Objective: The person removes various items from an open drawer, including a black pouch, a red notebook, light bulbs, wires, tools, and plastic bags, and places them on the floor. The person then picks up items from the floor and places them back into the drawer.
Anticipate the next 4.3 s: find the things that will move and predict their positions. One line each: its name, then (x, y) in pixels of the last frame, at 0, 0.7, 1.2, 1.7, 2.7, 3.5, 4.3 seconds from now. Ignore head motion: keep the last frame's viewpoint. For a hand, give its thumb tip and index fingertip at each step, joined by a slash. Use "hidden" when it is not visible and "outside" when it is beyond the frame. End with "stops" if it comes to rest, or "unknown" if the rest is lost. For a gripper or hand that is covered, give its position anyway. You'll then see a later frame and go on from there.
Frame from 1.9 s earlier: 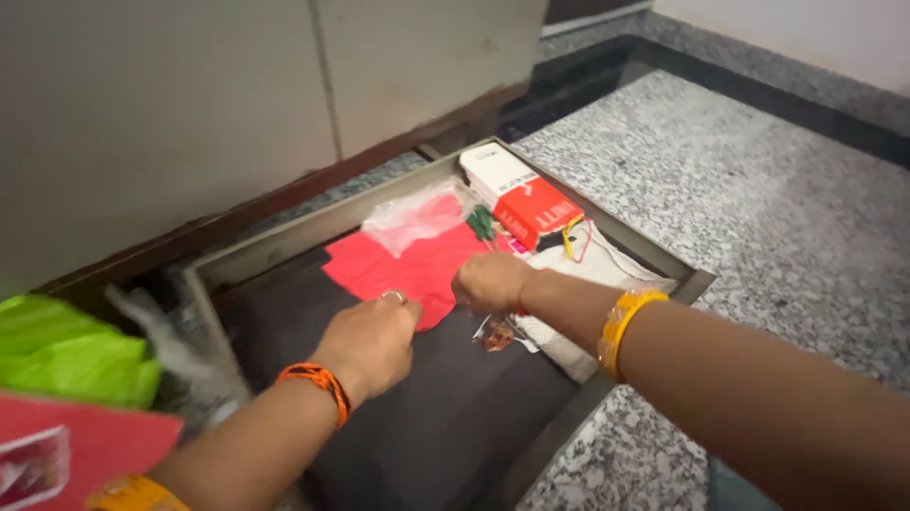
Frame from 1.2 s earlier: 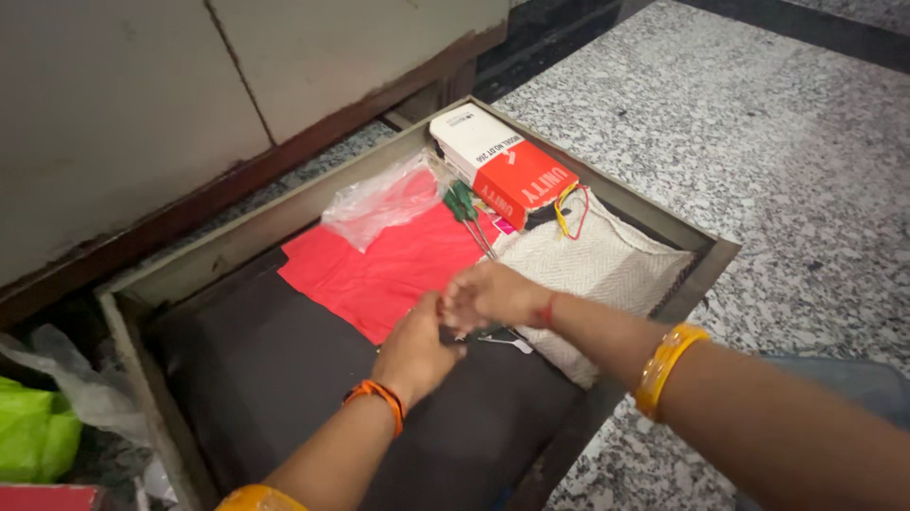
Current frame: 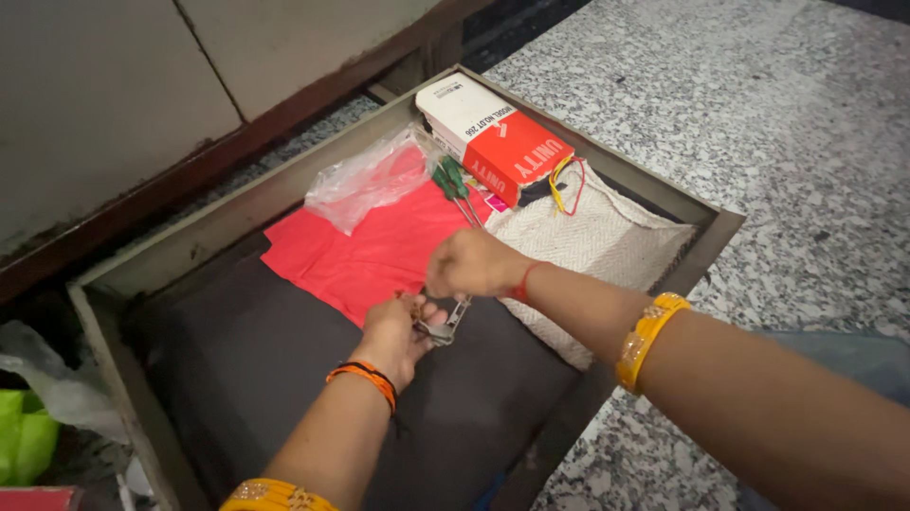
bunch of small metal tools: (442, 322) (401, 334) outside hidden hidden hidden hidden
clear plastic bag: (367, 182) (367, 182) (367, 182) (367, 182) (367, 182) (367, 182) (347, 199)
left hand: (400, 296)/(421, 300) (370, 298)/(382, 306) outside unknown
right hand: (439, 296)/(436, 291) (435, 297)/(431, 301) outside unknown

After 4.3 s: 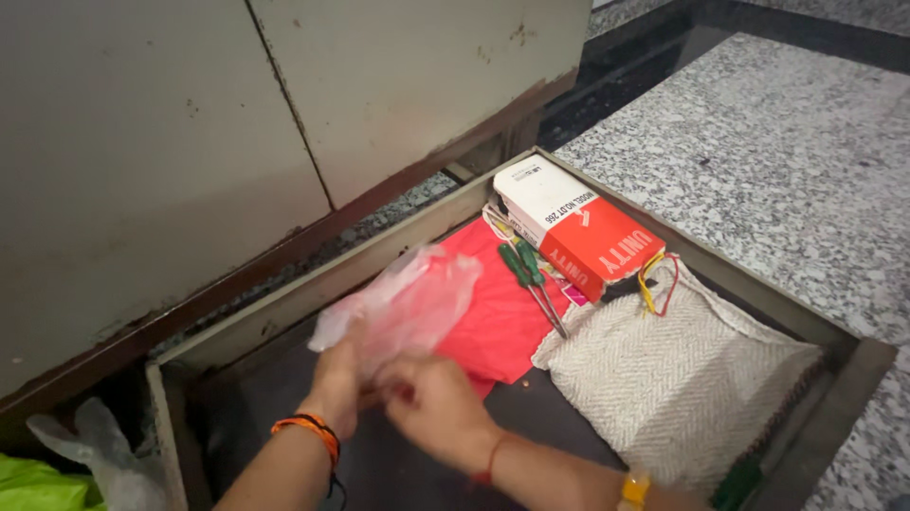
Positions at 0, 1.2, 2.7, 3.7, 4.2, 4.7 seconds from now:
clear plastic bag: (400, 305) (227, 319) hidden hidden hidden hidden
red cloth bag: (486, 315) (434, 211) hidden outside stops
left hand: (369, 340)/(367, 336) (114, 349)/(129, 330) unknown
right hand: (395, 394)/(388, 377) (501, 225)/(501, 213) unknown

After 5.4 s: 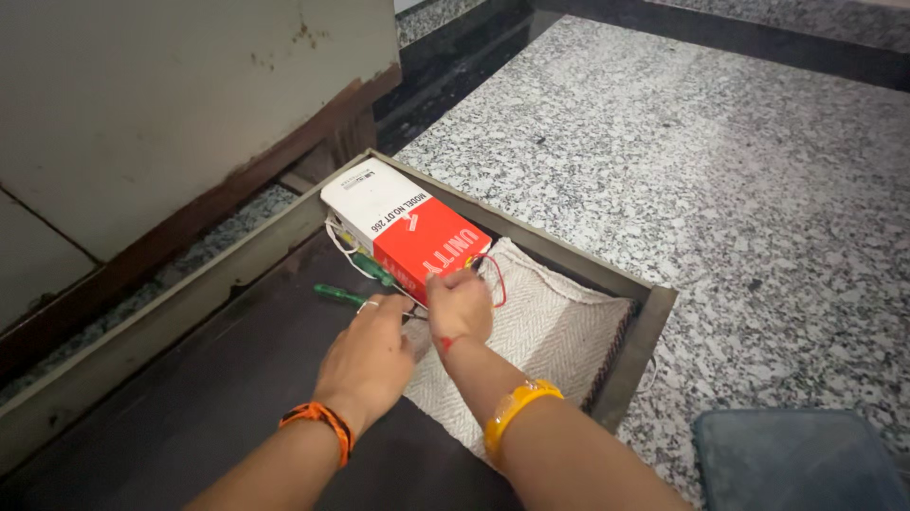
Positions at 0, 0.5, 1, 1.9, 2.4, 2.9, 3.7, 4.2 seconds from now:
yellow and red wires: (488, 275) (431, 295) (363, 318) outside hidden hidden hidden hidden
left hand: (405, 341)/(408, 307) (389, 279)/(402, 300) (370, 323)/(369, 332) outside unknown
right hand: (434, 280)/(447, 289) (397, 324)/(394, 315) (411, 288)/(416, 307) outside unknown

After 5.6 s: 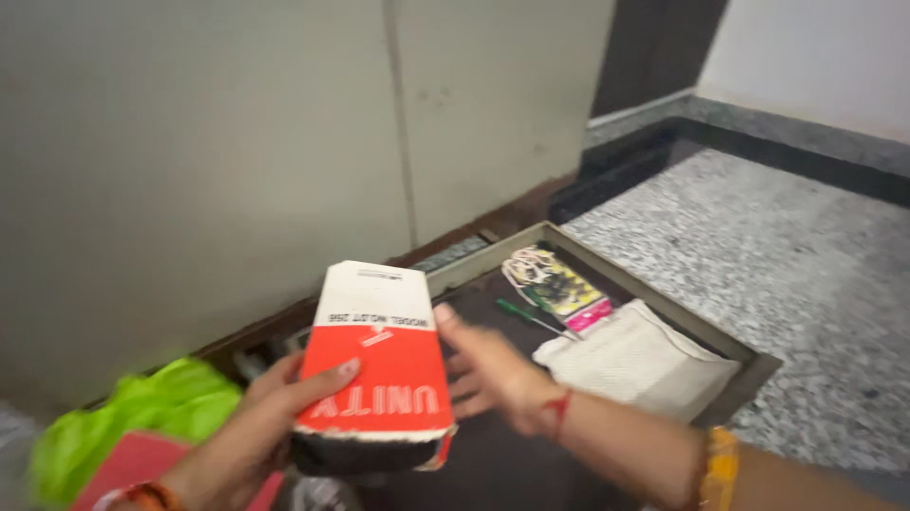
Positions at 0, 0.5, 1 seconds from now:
red and white Unity box: (375, 361) (90, 414) outside
left hand: (343, 367)/(342, 369) outside/(15, 433) outside
right hand: (450, 310)/(438, 338) (76, 375)/(96, 386) outside

